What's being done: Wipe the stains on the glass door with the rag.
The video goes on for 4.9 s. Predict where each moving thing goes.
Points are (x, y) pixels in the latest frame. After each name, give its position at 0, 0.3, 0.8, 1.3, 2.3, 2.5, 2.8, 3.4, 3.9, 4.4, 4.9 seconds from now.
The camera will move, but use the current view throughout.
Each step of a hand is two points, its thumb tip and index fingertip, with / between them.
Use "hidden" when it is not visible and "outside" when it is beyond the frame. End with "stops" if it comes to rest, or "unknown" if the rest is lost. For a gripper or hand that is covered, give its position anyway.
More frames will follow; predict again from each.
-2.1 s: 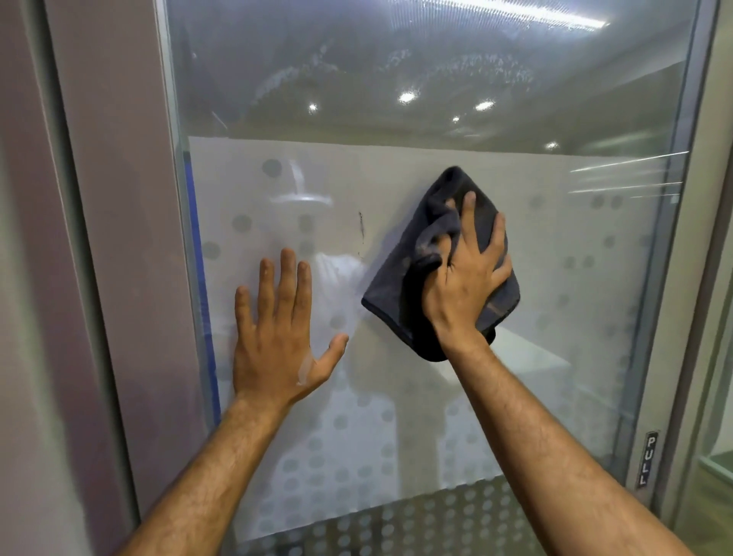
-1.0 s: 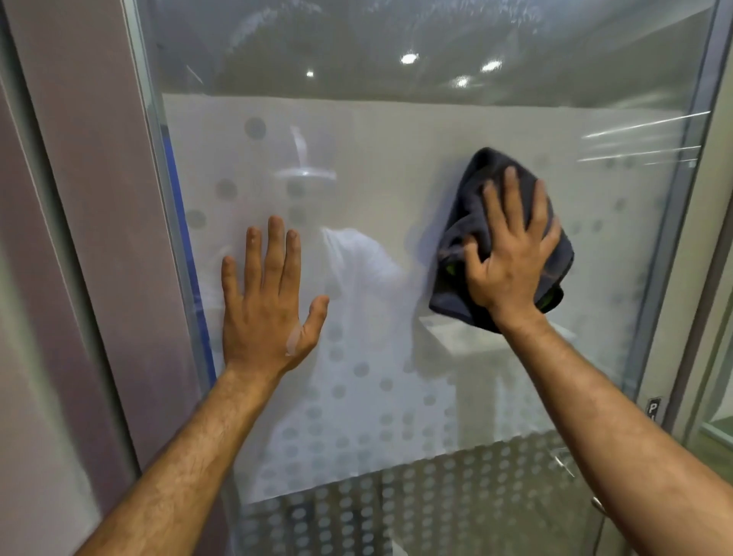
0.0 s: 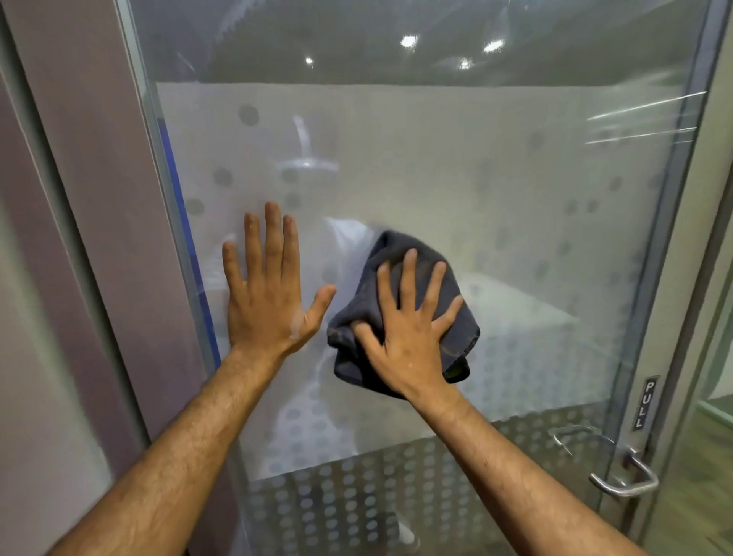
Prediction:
dark grey and green rag: (403, 315) (410, 329) (410, 290) (338, 214) (427, 293) (441, 295) (498, 299) (584, 224) (421, 148) (488, 227) (567, 293)
left hand: (329, 279)/(280, 216) (335, 285)/(280, 216) (278, 279)/(215, 205) (285, 280)/(212, 206) (291, 269)/(230, 194) (332, 248)/(287, 166) (365, 249)/(325, 171) (364, 249)/(319, 174) (362, 251)/(322, 173) (366, 256)/(324, 174) (363, 249)/(322, 173)
right hand: (359, 320)/(386, 263) (363, 360)/(384, 285) (369, 277)/(421, 227) (268, 214)/(327, 146) (375, 316)/(396, 239) (390, 318)/(410, 243) (451, 316)/(476, 248) (551, 201)/(606, 159) (361, 163)/(380, 77) (438, 240)/(454, 173) (557, 269)/(593, 249)

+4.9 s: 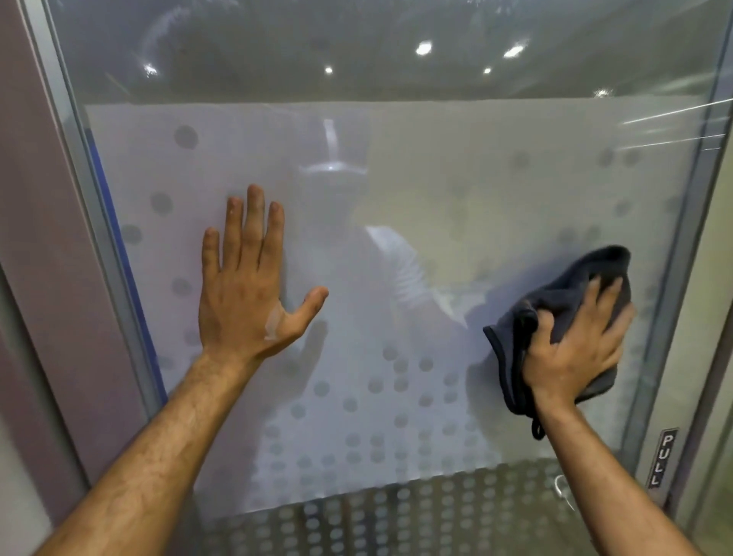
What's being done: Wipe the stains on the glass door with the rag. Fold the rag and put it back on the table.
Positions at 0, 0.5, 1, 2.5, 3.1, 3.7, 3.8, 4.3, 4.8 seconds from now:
dark grey and green rag: (559, 335) (454, 349) (355, 256) (323, 365) (401, 532) outside outside outside outside
left hand: (319, 281)/(266, 199) (326, 282)/(262, 198) (247, 287)/(176, 206) (245, 307)/(176, 219) (281, 384)/(276, 321) outside outside outside outside
right hand: (546, 308)/(593, 284) (422, 328)/(475, 287) (298, 252)/(328, 172) (285, 361)/(271, 318) (411, 460)/(393, 445) outside outside outside outside

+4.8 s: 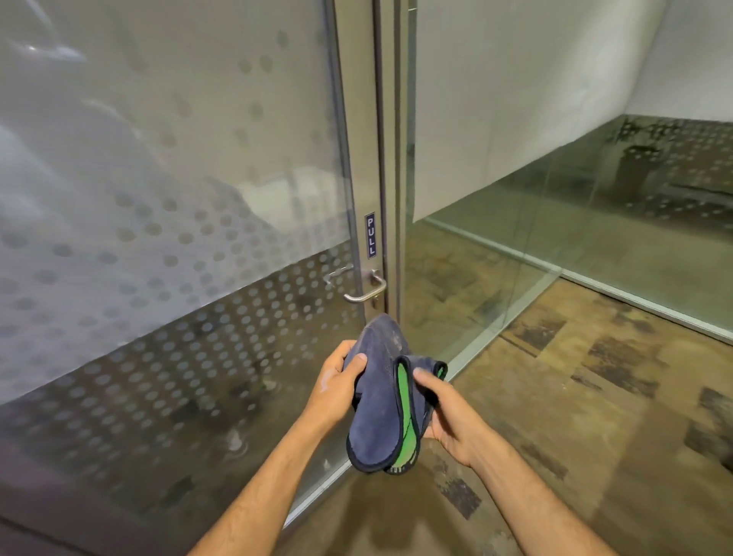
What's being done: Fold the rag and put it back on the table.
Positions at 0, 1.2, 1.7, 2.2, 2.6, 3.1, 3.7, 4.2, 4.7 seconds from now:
dark grey and green rag: (389, 399) (682, 468) outside outside outside outside outside outside outside
left hand: (363, 357)/(373, 362) (700, 478)/(678, 431) outside outside outside outside outside outside outside
right hand: (415, 370)/(399, 378) outside/(730, 467) outside outside outside outside outside outside outside

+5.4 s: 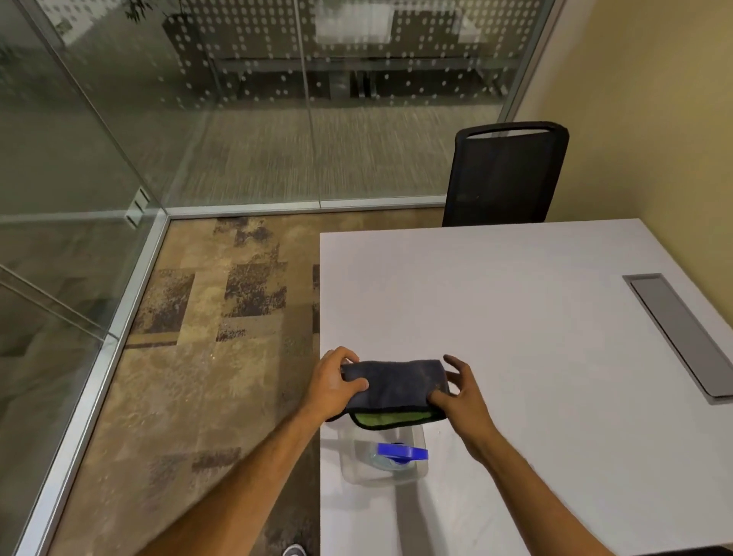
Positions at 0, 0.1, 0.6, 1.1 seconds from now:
dark grey and green rag: (394, 391) (394, 396) (392, 406) (388, 412)
left hand: (364, 384)/(358, 369) (366, 389)/(360, 376) (370, 390)/(366, 384) (374, 392)/(374, 390)
right hand: (426, 394)/(440, 360) (425, 404)/(434, 370) (418, 411)/(417, 386) (405, 410)/(401, 394)

